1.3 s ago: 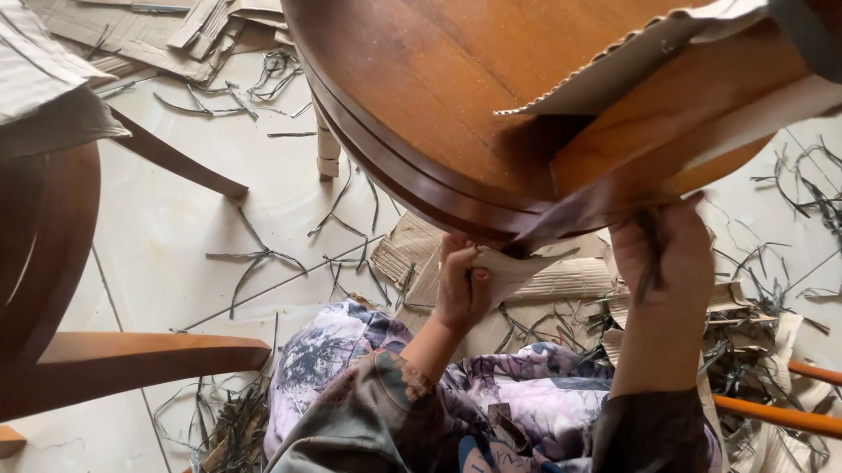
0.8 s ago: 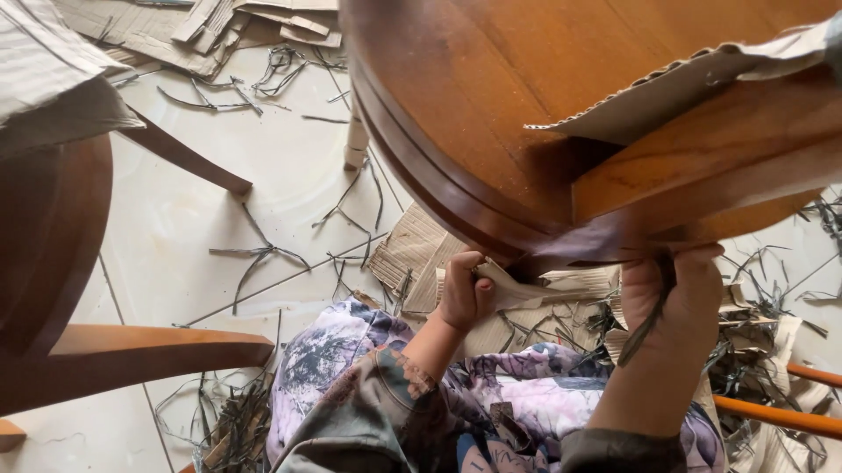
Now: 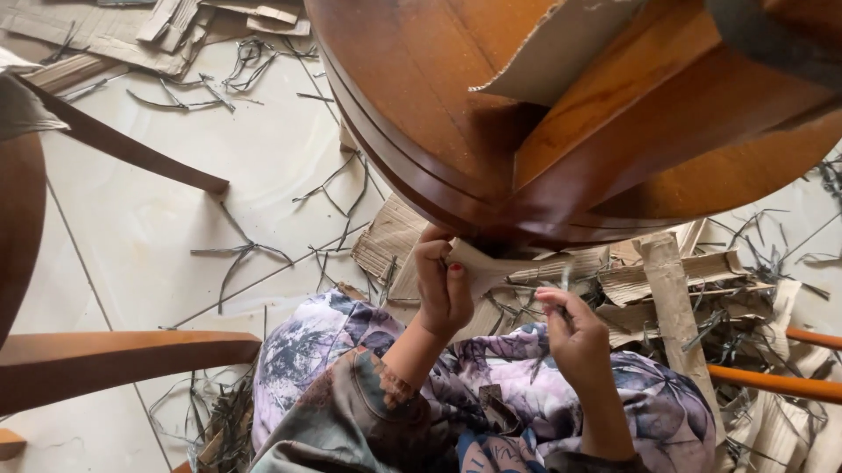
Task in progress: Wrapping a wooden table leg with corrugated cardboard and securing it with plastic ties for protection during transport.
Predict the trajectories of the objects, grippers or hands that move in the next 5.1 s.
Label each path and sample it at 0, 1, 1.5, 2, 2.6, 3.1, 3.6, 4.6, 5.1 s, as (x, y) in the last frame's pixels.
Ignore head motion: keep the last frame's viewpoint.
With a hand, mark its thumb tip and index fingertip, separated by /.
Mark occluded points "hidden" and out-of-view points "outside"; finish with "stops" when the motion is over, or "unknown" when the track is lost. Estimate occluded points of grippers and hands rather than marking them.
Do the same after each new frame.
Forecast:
corrugated cardboard wrapping strip: (489, 267) (481, 270) (480, 269) (481, 269) (481, 256) (483, 257) (478, 259) (482, 255) (469, 252)
dark plastic tie: (563, 292) (529, 305) (533, 290) (553, 292) (538, 273) (523, 268) (453, 228) (465, 275) (487, 273)
left hand: (452, 263)/(454, 261) (445, 260)/(448, 262) (443, 259)/(447, 262) (445, 259)/(450, 260) (491, 265)/(449, 256) (463, 227)/(480, 214) (449, 220)/(456, 223) (461, 282)/(471, 280) (467, 273)/(475, 277)
right hand: (551, 310)/(536, 301) (528, 304)/(526, 299) (539, 301)/(537, 291) (548, 302)/(553, 300) (529, 263)/(528, 260) (519, 253)/(510, 269) (524, 252)/(512, 264) (509, 272)/(512, 264) (485, 297)/(483, 293)

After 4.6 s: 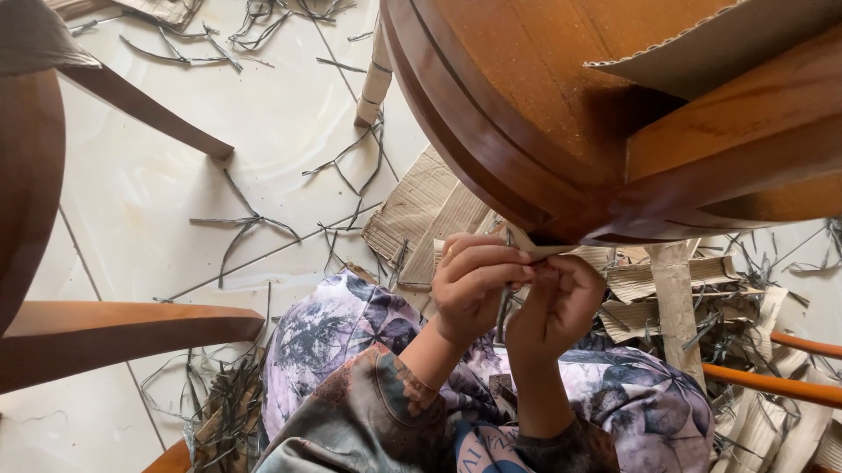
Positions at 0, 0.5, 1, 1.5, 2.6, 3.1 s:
dark plastic tie: (516, 267) (546, 266) (544, 275) (534, 266) (520, 258) (516, 259)
left hand: (522, 275)/(528, 272) (533, 266)/(539, 271) (540, 275)/(542, 268) (526, 277)/(538, 265) (500, 251)/(506, 267) (511, 278)/(503, 266)
right hand: (556, 266)/(560, 258) (535, 291)/(531, 286) (531, 320)/(531, 312) (526, 285)/(547, 276) (541, 273)/(531, 275) (525, 278)/(533, 264)

